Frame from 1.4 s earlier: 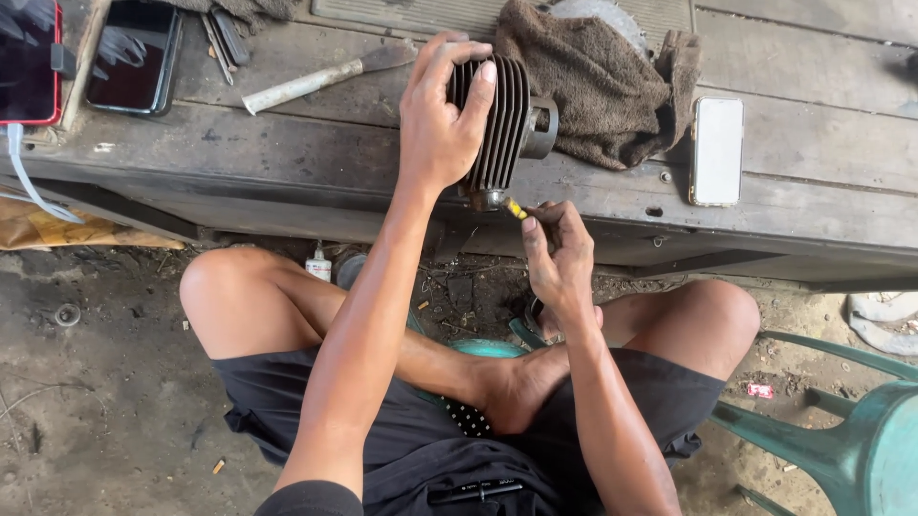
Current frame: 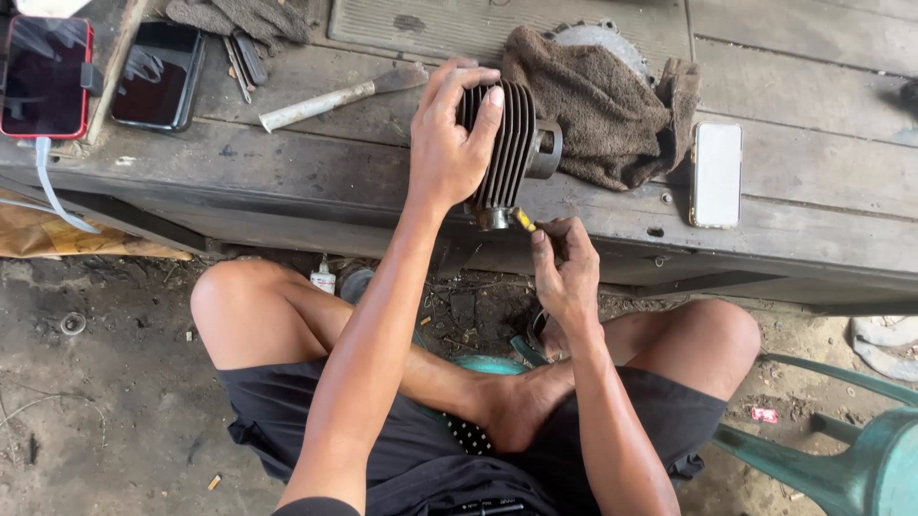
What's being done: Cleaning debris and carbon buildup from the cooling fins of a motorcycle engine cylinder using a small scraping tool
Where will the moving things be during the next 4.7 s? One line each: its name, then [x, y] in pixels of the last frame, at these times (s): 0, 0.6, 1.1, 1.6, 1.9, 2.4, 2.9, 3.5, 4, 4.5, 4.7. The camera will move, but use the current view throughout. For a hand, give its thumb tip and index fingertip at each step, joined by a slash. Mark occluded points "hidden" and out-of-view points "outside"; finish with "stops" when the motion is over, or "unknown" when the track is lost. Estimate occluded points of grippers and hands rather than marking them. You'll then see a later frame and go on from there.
small yellow-handled brush: [526, 222] [527, 225] [535, 230] [548, 239] [543, 234] [523, 237] [520, 226] [531, 236] stops
left hand: [496, 96]/[496, 82] [495, 98]/[495, 82] [492, 99]/[493, 81] [486, 96]/[487, 77] [487, 99]/[491, 76] [480, 93]/[491, 79] [474, 89]/[486, 78] [483, 89]/[487, 79] stops
right hand: [537, 235]/[543, 244] [536, 236]/[542, 243] [542, 241]/[548, 241] [548, 252]/[552, 237] [546, 254]/[546, 228] [535, 252]/[536, 243] [537, 240]/[532, 236] [544, 250]/[549, 258] stops

